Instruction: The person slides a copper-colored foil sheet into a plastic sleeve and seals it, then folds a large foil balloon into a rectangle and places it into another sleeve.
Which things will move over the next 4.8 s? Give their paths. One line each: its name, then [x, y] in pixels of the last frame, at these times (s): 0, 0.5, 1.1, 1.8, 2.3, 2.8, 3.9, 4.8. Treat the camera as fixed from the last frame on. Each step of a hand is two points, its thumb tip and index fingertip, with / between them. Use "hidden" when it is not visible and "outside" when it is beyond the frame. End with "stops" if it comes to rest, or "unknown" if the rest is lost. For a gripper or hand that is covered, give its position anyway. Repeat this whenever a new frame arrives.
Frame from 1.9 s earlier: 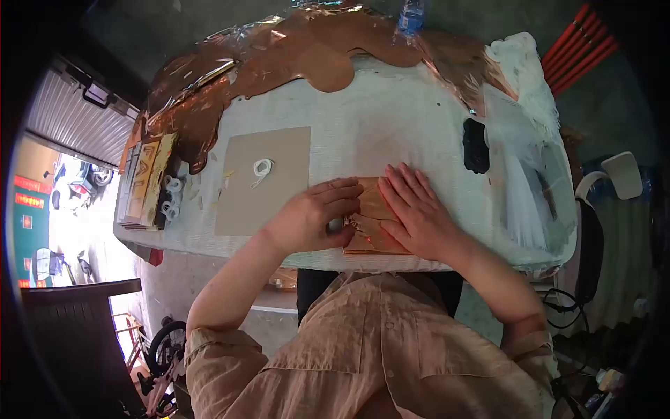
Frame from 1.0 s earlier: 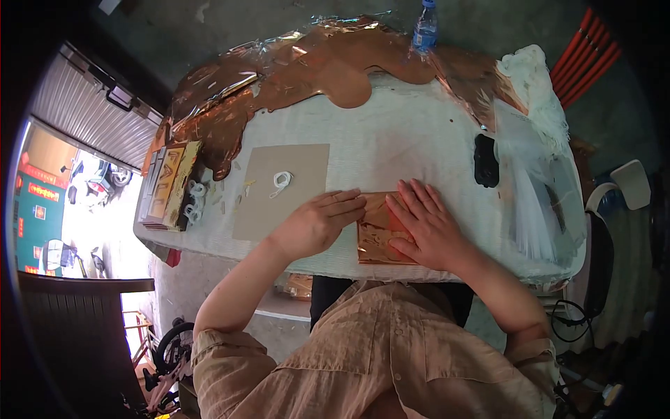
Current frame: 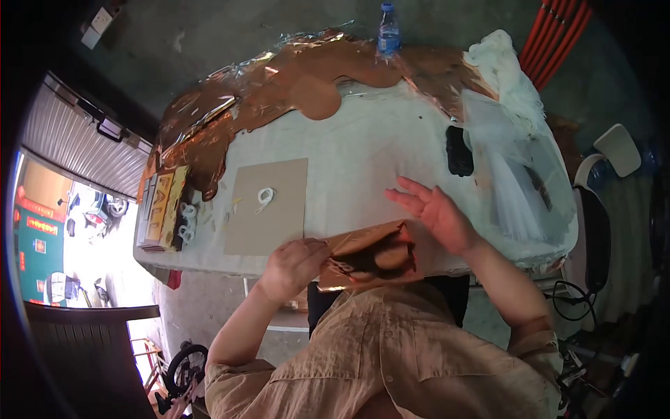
folded copper foil balloon: [372, 255] [335, 176] [380, 146] [359, 171] [368, 199] stops
cardboard backing card: [267, 207] [267, 207] [282, 211] [356, 224] [355, 212] stops
left hand: [321, 267]/[331, 252] [317, 212]/[326, 220] [312, 250]/[305, 232] [316, 192]/[313, 191] [285, 201]/[287, 195] [360, 227]/[362, 190] [359, 205]/[365, 169] [377, 175]/[377, 165]
right hand: [431, 190]/[397, 181] [366, 190]/[359, 193] [409, 161]/[405, 159] [390, 173]/[387, 174] [392, 197]/[395, 202] [388, 204]/[395, 178] [379, 242]/[386, 169] [378, 242]/[387, 169]

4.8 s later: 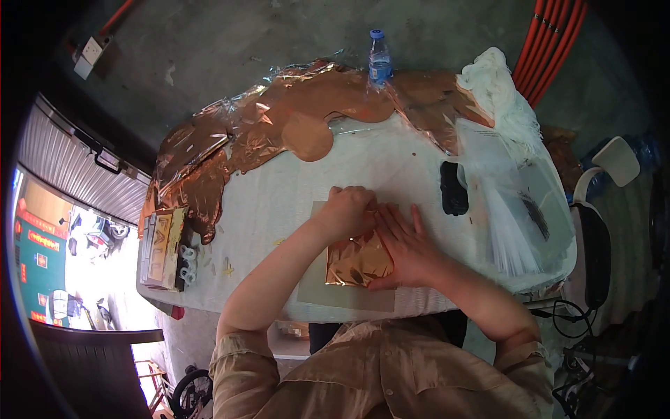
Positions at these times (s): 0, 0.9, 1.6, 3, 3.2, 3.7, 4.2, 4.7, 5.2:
folded copper foil balloon: [360, 249] [359, 254] [360, 254] [358, 249] [363, 251] [398, 252] [396, 252] [396, 253] [389, 234]
left hand: [370, 220]/[370, 209] [369, 215]/[366, 212] [370, 214]/[362, 211] [327, 298]/[341, 236] [339, 301]/[345, 241] [376, 284]/[379, 230] [360, 283]/[372, 226] [367, 295]/[374, 285] [483, 256]/[491, 248]

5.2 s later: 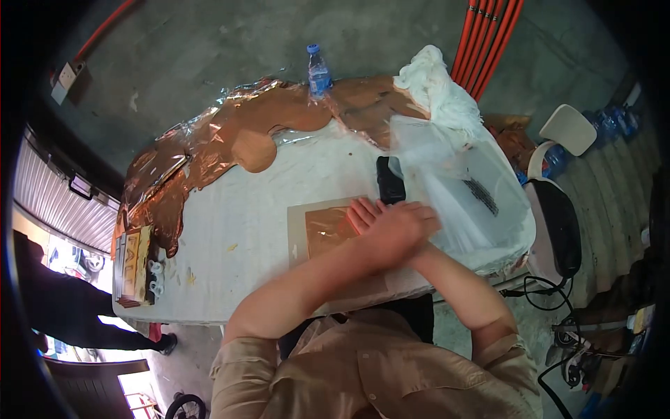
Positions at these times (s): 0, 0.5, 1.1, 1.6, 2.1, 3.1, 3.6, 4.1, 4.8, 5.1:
folded copper foil balloon: [333, 230] [330, 230] [331, 233] [340, 243] [337, 243] [336, 242] [337, 241] [303, 245] stops
cardboard backing card: [330, 249] [330, 249] [330, 249] [330, 249] [330, 249] [330, 249] [327, 247] [299, 252] stops
clear plastic sleeve with warning text: hidden [468, 200] [461, 196] [404, 150] [289, 131] [221, 256] stops
left hand: [423, 236]/[431, 227] [450, 219]/[446, 216] [463, 215]/[460, 212] [360, 117]/[365, 119] [269, 181]/[265, 166] [267, 272]/[264, 256] [293, 246]/[289, 254] [246, 246]/[240, 248] [244, 248]/[244, 236] [256, 261]/[258, 250]
right hand: [360, 248]/[352, 209] [356, 249]/[352, 211] [359, 240]/[352, 209] [356, 277]/[352, 209] [356, 275]/[351, 209] [359, 278]/[351, 207] [359, 276]/[350, 207] [327, 279]/[317, 209] unknown

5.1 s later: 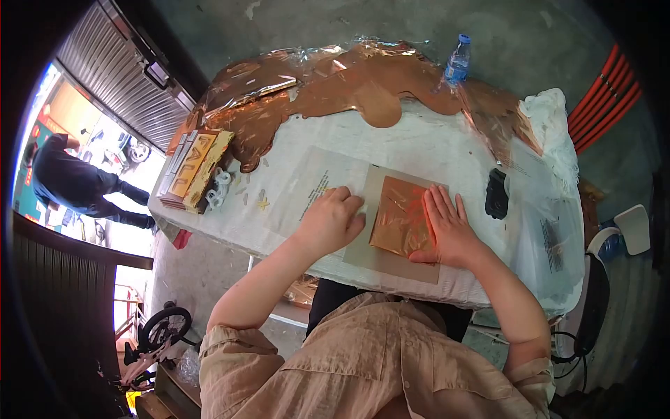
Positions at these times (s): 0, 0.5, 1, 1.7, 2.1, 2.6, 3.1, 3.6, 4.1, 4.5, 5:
folded copper foil balloon: [402, 219] hidden hidden [403, 219] [401, 220] [403, 221] [406, 223] [407, 223] [404, 222] [400, 222] [384, 221]
cardboard backing card: [395, 224] hidden hidden [398, 224] [397, 224] [400, 225] [400, 225] [400, 226] [399, 224] [392, 224] [376, 222]
clear plastic sleeve with warning text: [325, 196] [331, 201] [327, 200] [336, 203] [338, 200] [340, 206] [338, 207] [335, 207] [338, 208] [359, 211] [363, 216]
left hand: [353, 215]/[360, 204] [357, 228]/[351, 217] [347, 240]/[344, 224] [367, 216]/[358, 212] [369, 210]/[362, 207] [372, 235]/[362, 232] [370, 234]/[362, 233] [375, 236]/[365, 236] [377, 254]/[374, 204] [393, 261]/[389, 209] [373, 248]/[378, 198]

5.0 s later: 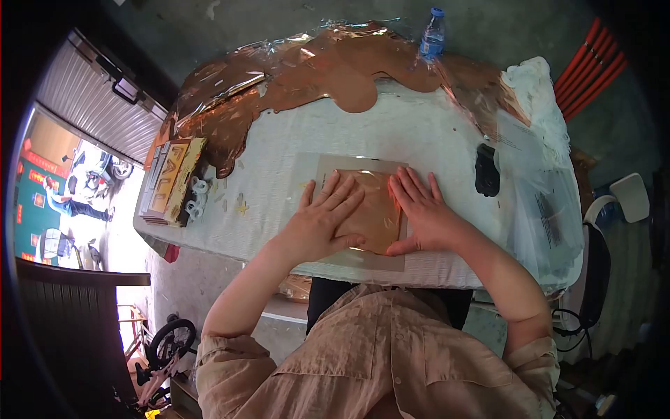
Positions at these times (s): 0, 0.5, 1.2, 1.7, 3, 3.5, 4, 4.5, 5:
folded copper foil balloon: [368, 212] [372, 214] [362, 212] [354, 212] [361, 188] [365, 189] [371, 185] [368, 184] [362, 185]
cardboard backing card: [361, 213] [361, 213] [352, 211] [347, 212] [360, 184] [363, 184] [370, 180] [366, 180] [361, 181]
clear plastic sleeve with warning text: [345, 209] [348, 211] [345, 210] [346, 212] [360, 185] [364, 185] [370, 181] [367, 181] [362, 182]
left hand: [360, 242]/[359, 188] [360, 252]/[362, 190] [363, 250]/[359, 183] [358, 251]/[355, 190] [376, 277]/[381, 251] [379, 264]/[385, 245] [389, 215]/[391, 204] [388, 214]/[390, 204] [386, 211]/[384, 205]
right hand: [391, 254]/[398, 176] [400, 257]/[409, 179] [385, 253]/[395, 185] [375, 251]/[393, 184] [388, 228]/[391, 229] [444, 242]/[450, 244] [547, 168]/[546, 170] [535, 164]/[535, 162] [553, 183]/[552, 182]

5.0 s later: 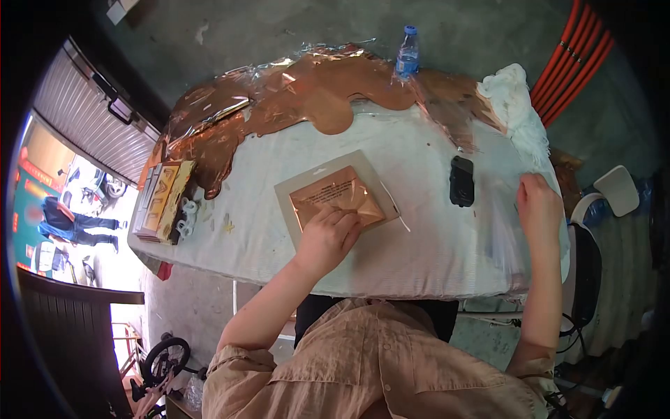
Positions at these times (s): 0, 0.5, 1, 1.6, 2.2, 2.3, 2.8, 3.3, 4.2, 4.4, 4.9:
folded copper foil balloon: [336, 203] [338, 205] [336, 206] [331, 208] [330, 208] [330, 209] [333, 210] [341, 215] [335, 221] [331, 220] [324, 232]
cardboard backing card: [335, 199] [336, 201] [333, 202] [328, 204] [327, 205] [327, 205] [329, 207] [339, 212] [332, 217] [328, 216] [320, 228]
clear plastic sleeve with warning text: [336, 200] [337, 203] [334, 204] [329, 206] [328, 207] [327, 207] [331, 208] [340, 213] [333, 218] [329, 217] [321, 229]
left hand: [359, 226]/[357, 220] [354, 222]/[353, 216] [332, 236]/[335, 224] [308, 232]/[312, 211] [306, 245]/[311, 223] [306, 245]/[311, 223] [307, 246]/[313, 223] [308, 258]/[313, 234] [309, 263]/[303, 262] [309, 262]/[304, 260] [298, 286]/[282, 290]
right hand: [526, 187]/[525, 185] [413, 234]/[415, 234] [395, 221]/[396, 216] [389, 223]/[392, 223] [331, 266]/[332, 259] [328, 268]/[329, 263] [363, 265]/[364, 260] [481, 244]/[485, 252] [395, 220]/[400, 221] [391, 214]/[397, 218] [386, 219]/[389, 211]

